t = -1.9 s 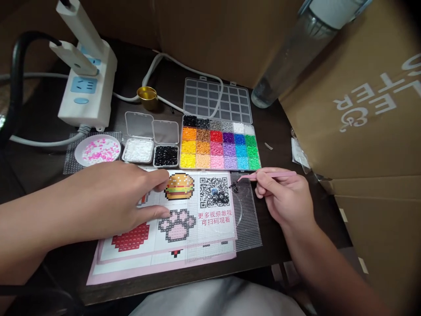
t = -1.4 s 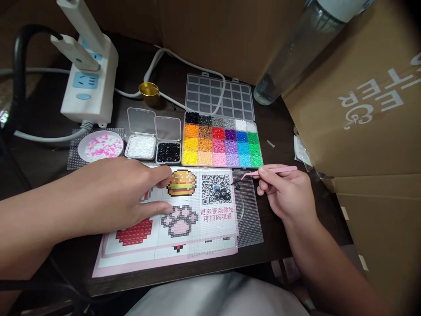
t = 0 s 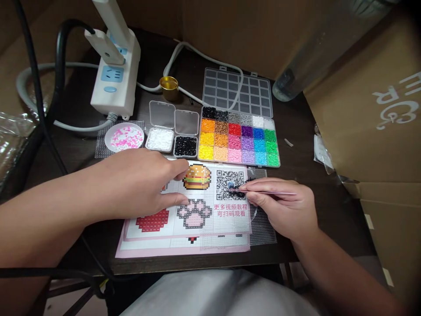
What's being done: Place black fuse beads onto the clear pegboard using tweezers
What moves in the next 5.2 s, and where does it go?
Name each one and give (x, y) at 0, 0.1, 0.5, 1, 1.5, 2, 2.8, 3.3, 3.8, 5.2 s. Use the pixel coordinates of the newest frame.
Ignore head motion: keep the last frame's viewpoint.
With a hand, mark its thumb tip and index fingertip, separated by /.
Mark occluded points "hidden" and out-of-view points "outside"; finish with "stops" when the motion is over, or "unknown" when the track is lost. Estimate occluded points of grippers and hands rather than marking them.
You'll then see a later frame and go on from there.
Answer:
pink tweezers: (264, 191) (265, 192) (290, 176) (293, 175) (271, 192) (267, 192) (287, 179) (287, 171) (273, 193) (291, 174)
right hand: (245, 190)/(241, 192) (245, 190)/(241, 192) (273, 173)/(270, 174) (276, 170)/(274, 184) (250, 190)/(249, 194) (247, 192)/(246, 194) (270, 177)/(268, 181) (271, 168)/(272, 175) (253, 190)/(252, 195) (274, 173)/(273, 187)

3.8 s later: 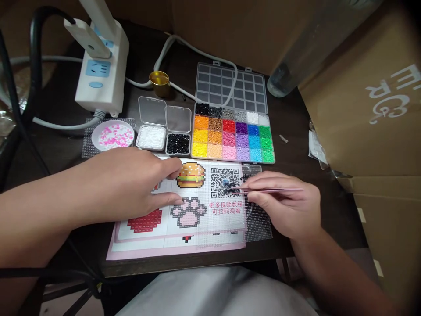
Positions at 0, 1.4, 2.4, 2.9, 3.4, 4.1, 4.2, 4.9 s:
pink tweezers: (267, 190) (285, 170) (263, 189) (282, 168) (279, 166) (265, 185) (264, 185) (275, 178)
right hand: (247, 187)/(246, 193) (268, 169)/(267, 184) (242, 189)/(240, 192) (266, 166)/(266, 174) (263, 162)/(263, 172) (243, 186)/(241, 187) (242, 186)/(239, 187) (256, 176)/(254, 181)

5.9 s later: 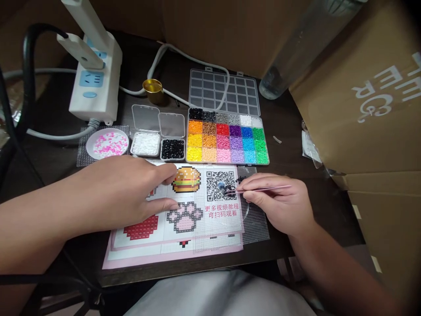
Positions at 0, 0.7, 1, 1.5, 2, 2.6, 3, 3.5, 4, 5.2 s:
pink tweezers: (261, 189) (259, 188) (273, 174) (278, 169) (258, 186) (280, 172) (272, 181) (258, 189) stops
right hand: (241, 191)/(240, 193) (241, 190)/(239, 195) (258, 173)/(261, 188) (260, 168)/(260, 173) (240, 187)/(239, 191) (260, 170)/(260, 183) (254, 180)/(253, 189) (239, 190)/(238, 195) stops

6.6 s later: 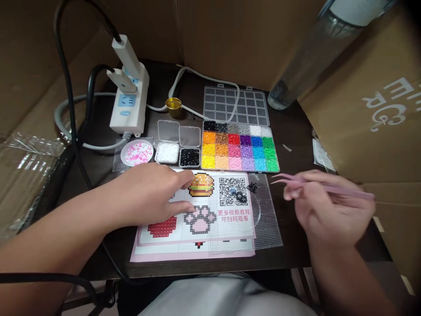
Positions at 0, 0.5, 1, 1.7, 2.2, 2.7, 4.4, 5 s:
pink tweezers: (322, 187) (298, 196) (296, 194) (287, 218) (286, 218) hidden (322, 199) (287, 187)
right hand: (300, 180)/(303, 179) (270, 188)/(271, 185) (271, 191)/(273, 184) (272, 217)/(256, 205) (276, 220)/(267, 203) unknown

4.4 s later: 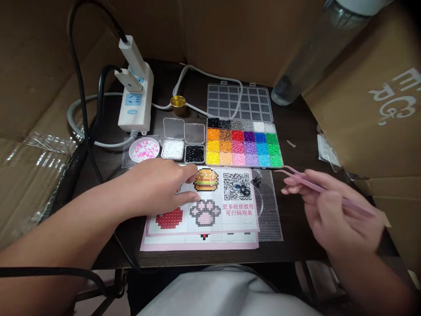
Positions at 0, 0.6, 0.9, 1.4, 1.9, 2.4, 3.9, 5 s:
pink tweezers: (326, 192) (290, 181) (296, 180) (294, 181) (291, 180) (279, 189) (274, 189) (301, 174)
right hand: (311, 197)/(302, 177) (281, 182)/(278, 175) (280, 179)/(278, 175) (279, 178)/(276, 182) (274, 178)/(270, 182) (260, 187)/(253, 186) (255, 188)/(248, 188) (287, 173)/(282, 174)

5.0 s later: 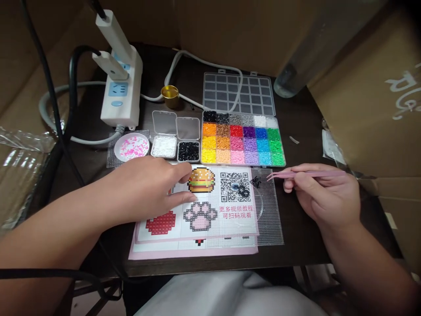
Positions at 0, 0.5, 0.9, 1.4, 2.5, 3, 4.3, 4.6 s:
pink tweezers: (306, 175) (296, 180) (294, 180) (295, 181) (296, 180) (294, 180) (307, 182) (284, 182)
right hand: (290, 173)/(285, 174) (279, 178)/(275, 181) (278, 179)/(274, 183) (278, 179)/(274, 181) (281, 178)/(278, 181) (277, 178)/(272, 181) (283, 180)/(280, 181) (263, 180)/(260, 181)

